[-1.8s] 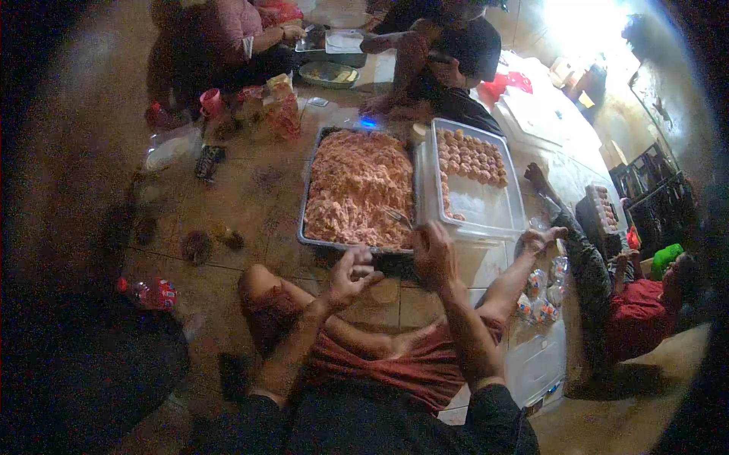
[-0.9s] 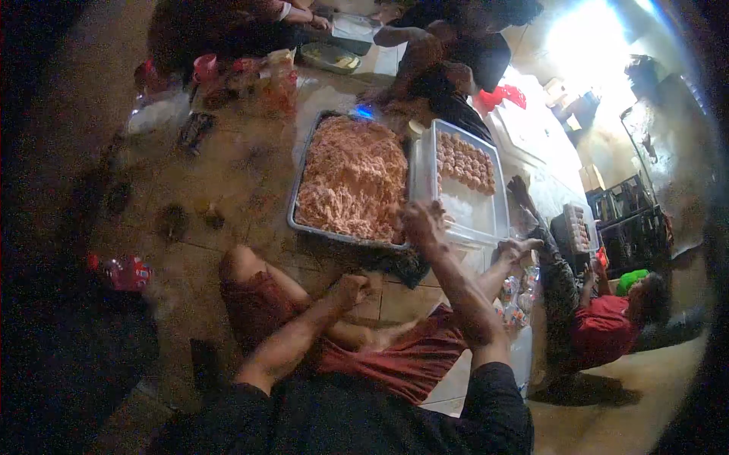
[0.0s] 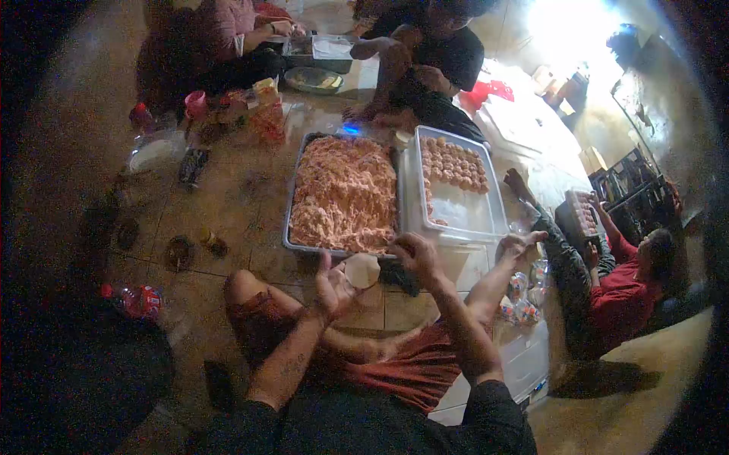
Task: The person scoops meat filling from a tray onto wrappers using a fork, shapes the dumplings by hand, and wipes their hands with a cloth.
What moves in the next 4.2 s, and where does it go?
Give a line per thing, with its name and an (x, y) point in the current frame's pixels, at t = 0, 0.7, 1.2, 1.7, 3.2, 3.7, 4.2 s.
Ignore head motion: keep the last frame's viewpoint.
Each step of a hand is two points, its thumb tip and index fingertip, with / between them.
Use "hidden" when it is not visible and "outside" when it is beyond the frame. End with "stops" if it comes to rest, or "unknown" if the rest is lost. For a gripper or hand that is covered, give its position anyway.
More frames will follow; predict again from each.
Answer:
metal fork: (386, 255) (357, 295) (387, 248) (378, 243) (356, 273) (376, 277) (375, 277)
round dumpling wrapper: (361, 271) (307, 277) (335, 307) (330, 300) (330, 288) (339, 279) (341, 276)
left hand: (322, 248)/(360, 253) (268, 264)/(310, 250) (308, 271)/(351, 295) (304, 268)/(349, 285) (317, 250)/(336, 259) (351, 289)/(352, 279) (363, 285)/(342, 274)
right hand: (395, 248)/(397, 243) (375, 303)/(371, 295) (393, 254)/(394, 249) (390, 248)/(391, 246) (354, 292)/(355, 285) (381, 289)/(374, 286) (383, 289)/(378, 281)

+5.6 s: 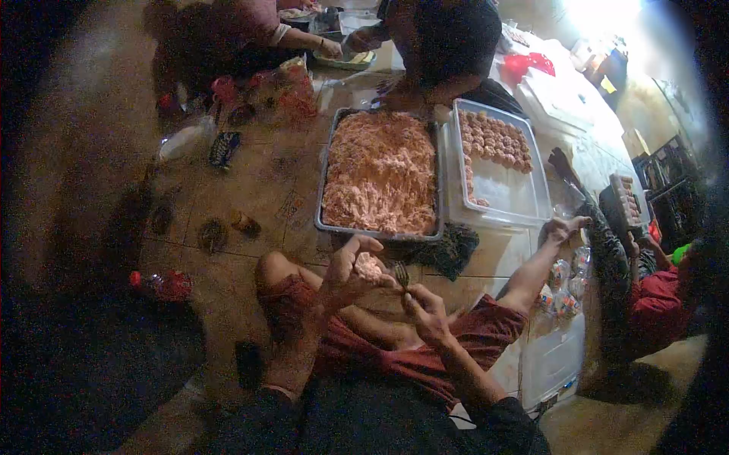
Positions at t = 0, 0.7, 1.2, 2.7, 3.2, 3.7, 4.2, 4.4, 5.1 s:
metal fork: (403, 282) (408, 267) (410, 268) hidden (399, 268) (408, 260) (393, 264) stops
round dumpling wrapper: (368, 267) (365, 266) (365, 269) (337, 281) (369, 267) (353, 270) (355, 268) (359, 264) (366, 267)
left hand: (385, 277)/(380, 253) (390, 275)/(377, 264) (390, 273)/(380, 261) (361, 293)/(353, 282) (383, 264)/(374, 260) (381, 277)/(373, 262) (377, 278)/(372, 263) (378, 272)/(369, 263) (386, 269)/(372, 262)
right hand: (405, 300)/(402, 295) (423, 290)/(422, 276) (420, 291)/(417, 281) (462, 232)/(458, 226) (413, 277)/(414, 273) (416, 278)/(417, 276) (405, 281)/(407, 277) stops

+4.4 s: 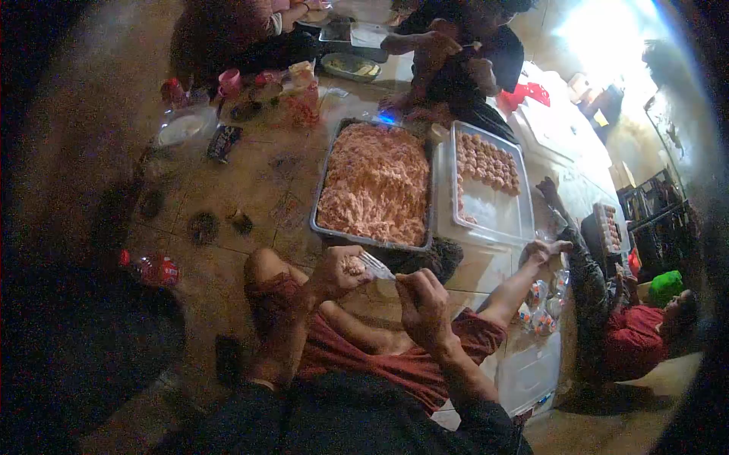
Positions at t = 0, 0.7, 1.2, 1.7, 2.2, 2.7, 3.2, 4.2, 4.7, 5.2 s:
metal fork: (382, 270) (383, 267) (385, 265) (388, 244) (397, 214) stops
round dumpling wrapper: (353, 266) (360, 269) (352, 266) (350, 260) (397, 253) (505, 223) (480, 223) stops
left hand: (371, 275)/(362, 266) (379, 272)/(365, 265) (372, 272)/(361, 268) (374, 272)/(363, 257) (379, 259)/(394, 243) (381, 286)/(384, 271) (366, 274)/(379, 274) (380, 279)/(362, 247) (363, 284)/(344, 262) (364, 280)/(359, 271)
right hand: (400, 285)/(401, 282) (401, 283)/(403, 279) (401, 279)/(403, 278) (403, 262)/(405, 254) (401, 267)/(412, 243) (502, 216)/(504, 213) (476, 212)/(477, 215) (420, 272)/(422, 268) (403, 213)/(408, 214) (437, 291)/(434, 285)

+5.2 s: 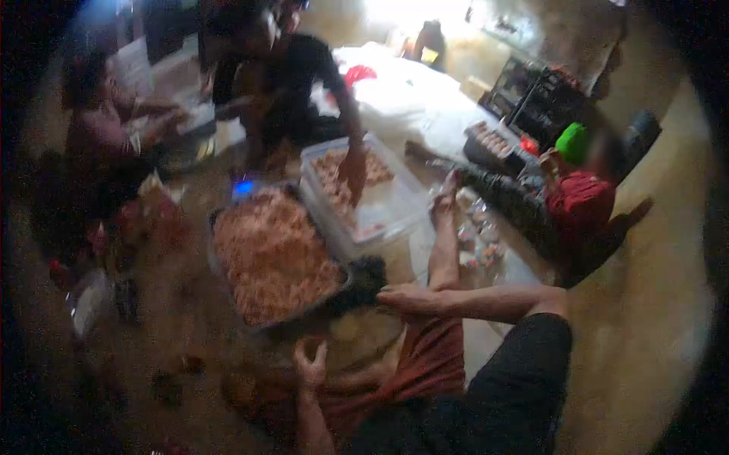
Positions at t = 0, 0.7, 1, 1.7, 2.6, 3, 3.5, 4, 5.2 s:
dark blue patterned cloth: (366, 279) (366, 279) (366, 279) (366, 279) (363, 392) (353, 403) (393, 294) (391, 280) (387, 276)
left hand: (321, 342)/(312, 338) (326, 345)/(316, 343) (336, 341)/(322, 339) (379, 353)/(348, 363) (337, 347)/(310, 355) (307, 350)/(299, 347) (349, 367)/(328, 382) (369, 366)/(341, 379) (374, 362)/(350, 379)
right hand: (385, 308)/(378, 305) (359, 296)/(350, 270) (374, 330)/(375, 329) (361, 295)/(363, 275) (371, 357)/(368, 347) (363, 401)/(348, 399) (399, 290)/(396, 286) (402, 269)/(402, 262) (394, 285)/(389, 266)

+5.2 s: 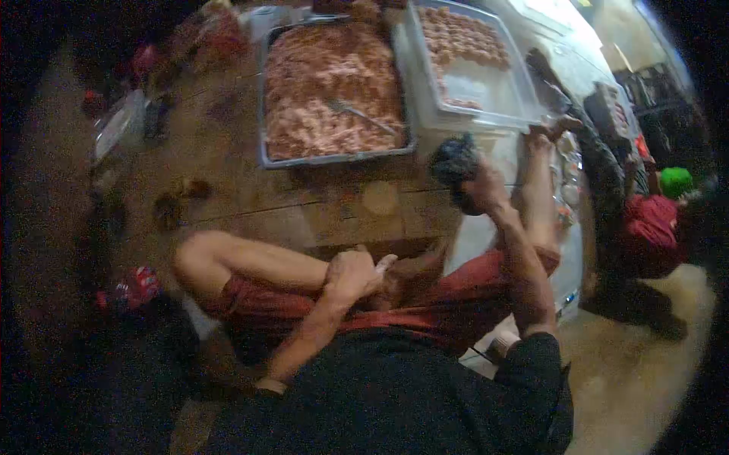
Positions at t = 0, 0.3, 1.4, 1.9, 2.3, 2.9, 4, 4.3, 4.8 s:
metal fork: (362, 117) (362, 117) (362, 117) (362, 117) (362, 117) (362, 117) (361, 106) (309, 91) (279, 119)
dark blue patterned cloth: (457, 167) (443, 181) (456, 182) (458, 169) (433, 170) (449, 161) (442, 167) stops
round dumpling wrapper: (379, 199) (379, 199) (379, 199) (379, 199) (379, 199) (379, 199) (379, 199) (379, 205) (364, 212)
left hand: (392, 257)/(357, 262) (404, 257)/(371, 247) (449, 162)/(452, 162) (392, 178)/(414, 169) (419, 187)/(429, 175) (433, 205)/(435, 195) (360, 206)/(373, 197) (390, 211)/(386, 198) (383, 210)/(385, 199)
right hand: (459, 182)/(463, 157) (459, 185)/(459, 163) (472, 177)/(485, 164) (466, 158)/(474, 148) (433, 164)/(447, 152) (447, 156)/(455, 147) (376, 113)/(369, 99) (326, 90)/(322, 81) (304, 112)/(298, 111)

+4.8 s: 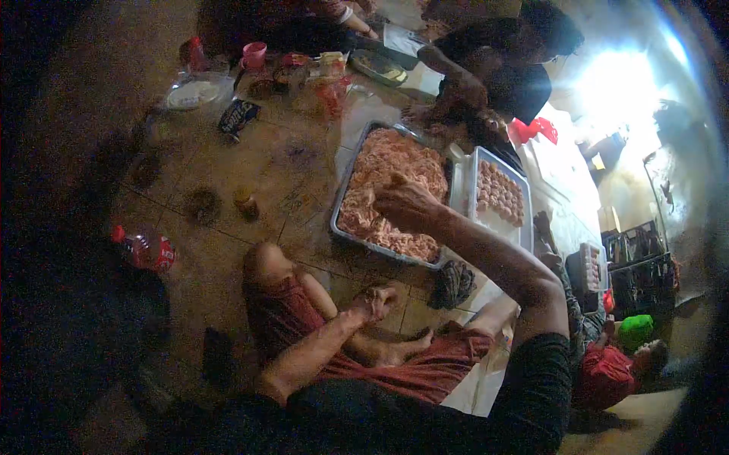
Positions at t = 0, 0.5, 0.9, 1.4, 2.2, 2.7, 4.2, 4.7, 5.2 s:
metal fork: (369, 202) (379, 213) (398, 226) (421, 264) (405, 273) hidden (396, 283) (408, 264) (420, 288)
round dumpling wrapper: (387, 299) (395, 302) (397, 306) (422, 254) (361, 279) (367, 292) (372, 279) (422, 291) (429, 279)
left hand: (396, 303)/(398, 296) (405, 300)/(397, 296) (403, 298)/(401, 294) (365, 226)/(415, 233) (338, 249)/(371, 257) (346, 261)/(371, 273) (340, 246)/(374, 256) (408, 287)/(416, 284) (429, 292)/(416, 277)
right hand: (387, 208)/(383, 204) (393, 208)/(389, 206) (408, 230)/(409, 228) (426, 282)/(429, 267) (415, 292)/(411, 280) (405, 233)/(401, 229) (410, 301)/(413, 287) (412, 282)/(411, 270) (426, 298)/(423, 293)

